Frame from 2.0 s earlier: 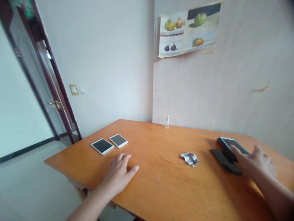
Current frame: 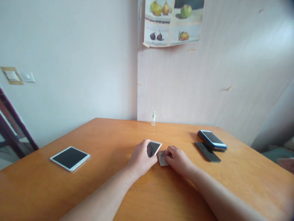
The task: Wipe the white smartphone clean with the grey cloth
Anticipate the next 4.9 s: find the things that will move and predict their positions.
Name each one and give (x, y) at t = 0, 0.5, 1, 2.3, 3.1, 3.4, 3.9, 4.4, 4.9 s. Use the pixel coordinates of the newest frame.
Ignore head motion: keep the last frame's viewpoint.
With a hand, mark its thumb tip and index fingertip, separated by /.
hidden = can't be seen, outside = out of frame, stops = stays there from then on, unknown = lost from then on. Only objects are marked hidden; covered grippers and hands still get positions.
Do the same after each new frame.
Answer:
white smartphone: (153, 149) (153, 151) (158, 160) (160, 158) stops
grey cloth: (163, 158) (174, 155) (175, 155) (165, 156) (162, 149) (174, 147) (171, 153) (164, 156) (165, 156)
left hand: (155, 155)/(152, 144) (156, 157)/(153, 147) (155, 155)/(152, 147) (161, 153)/(160, 154) (159, 153)/(159, 152) (162, 173)/(154, 149) (162, 172)/(154, 153) (159, 171)/(155, 156) (160, 171)/(156, 156)
right hand: (168, 157)/(167, 157) (178, 153)/(175, 151) (179, 152)/(175, 150) (167, 149)/(169, 151) (166, 152)/(164, 152) (172, 144)/(173, 146) (173, 151)/(171, 151) (167, 158)/(165, 162) (167, 158)/(162, 156)

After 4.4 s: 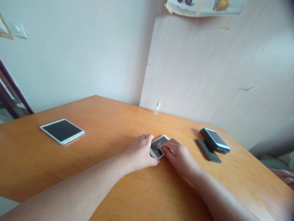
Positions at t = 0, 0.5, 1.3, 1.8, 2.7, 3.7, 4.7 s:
white smartphone: (158, 147) (159, 148) (164, 146) (163, 150) (165, 150) (162, 149) (162, 148)
grey cloth: (161, 146) (161, 146) (155, 147) (159, 147) (172, 148) (161, 144) (173, 143)
left hand: (156, 160)/(154, 145) (156, 160)/(154, 144) (158, 160)/(157, 140) (159, 160)/(155, 133) (160, 163)/(157, 139) (160, 161)/(156, 141) (161, 162)/(154, 143)
right hand: (167, 149)/(163, 152) (166, 148)/(160, 145) (161, 153)/(152, 146) (163, 150)/(154, 144) (175, 146)/(175, 148) (162, 149)/(158, 143) (173, 144)/(170, 144)

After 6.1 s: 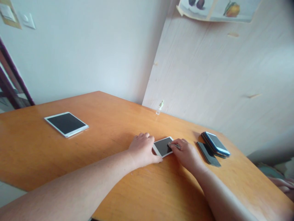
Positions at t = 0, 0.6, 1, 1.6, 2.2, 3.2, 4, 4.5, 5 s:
grey cloth: (173, 145) (173, 143) (175, 143) (168, 143) (158, 147) (158, 147) (161, 154) (161, 155) (158, 145)
right hand: (172, 146)/(171, 147) (173, 146)/(170, 145) (173, 144)/(171, 145) (170, 145)/(167, 146) (164, 147)/(161, 146) (162, 147)/(159, 148) (165, 155)/(161, 156) (165, 154)/(165, 157) (165, 148)/(159, 146)

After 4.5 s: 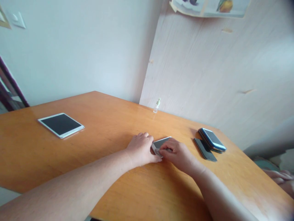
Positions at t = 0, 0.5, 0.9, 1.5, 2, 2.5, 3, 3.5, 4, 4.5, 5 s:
grey cloth: (158, 152) (155, 143) (161, 143) (159, 149) (162, 150) (163, 148) (162, 146) (163, 143) (164, 141) (171, 139) (173, 136)
left hand: (161, 160)/(151, 148) (160, 158)/(151, 147) (161, 160)/(151, 147) (162, 159)/(151, 147) (161, 159)/(150, 147) (161, 159)/(150, 147) (160, 158)/(150, 147) (159, 158)/(150, 147) (157, 157)/(150, 146) (156, 155)/(150, 147) (155, 155)/(152, 143)
right hand: (162, 152)/(162, 154) (162, 146)/(156, 144) (165, 144)/(161, 145) (164, 148)/(163, 151) (167, 149)/(167, 151) (168, 149)/(167, 151) (166, 148)/(165, 149) (166, 145)/(164, 146) (166, 143)/(164, 145) (171, 139)/(169, 141) (173, 137)/(170, 137)

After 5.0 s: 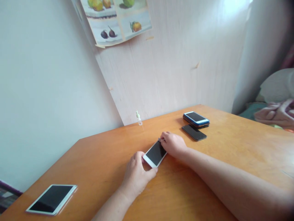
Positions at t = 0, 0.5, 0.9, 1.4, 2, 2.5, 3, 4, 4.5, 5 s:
grey cloth: (162, 140) (163, 138) (160, 139) (160, 139) (163, 138) (162, 139) (163, 143) (161, 151) (156, 155) (153, 157)
right hand: (161, 141)/(161, 142) (163, 139)/(163, 140) (160, 141)/(161, 141) (161, 141)/(161, 141) (163, 141)/(162, 141) (163, 143)/(162, 142) (165, 146)/(164, 144) (162, 153)/(162, 152) (159, 156)/(159, 154) (157, 157)/(156, 156)

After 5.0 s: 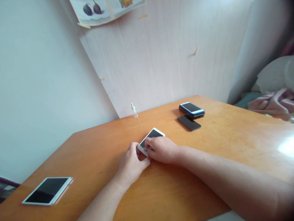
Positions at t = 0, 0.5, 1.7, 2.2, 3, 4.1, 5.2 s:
white smartphone: (151, 141) (151, 141) (150, 143) (150, 142) (149, 142) (152, 147) (152, 148)
grey cloth: (147, 148) (144, 149) (154, 131) (154, 133) (157, 136) (161, 128) (161, 134)
left hand: (148, 157)/(142, 150) (148, 158)/(141, 151) (149, 158)/(142, 151) (148, 158)/(142, 151) (147, 156)/(141, 149) (141, 159)/(143, 151) (145, 161)/(139, 147)
right hand: (151, 147)/(150, 146) (149, 146)/(148, 147) (155, 133)/(152, 134) (156, 135)/(154, 138) (159, 138)/(159, 137) (160, 126)/(164, 126) (159, 134)/(161, 135)

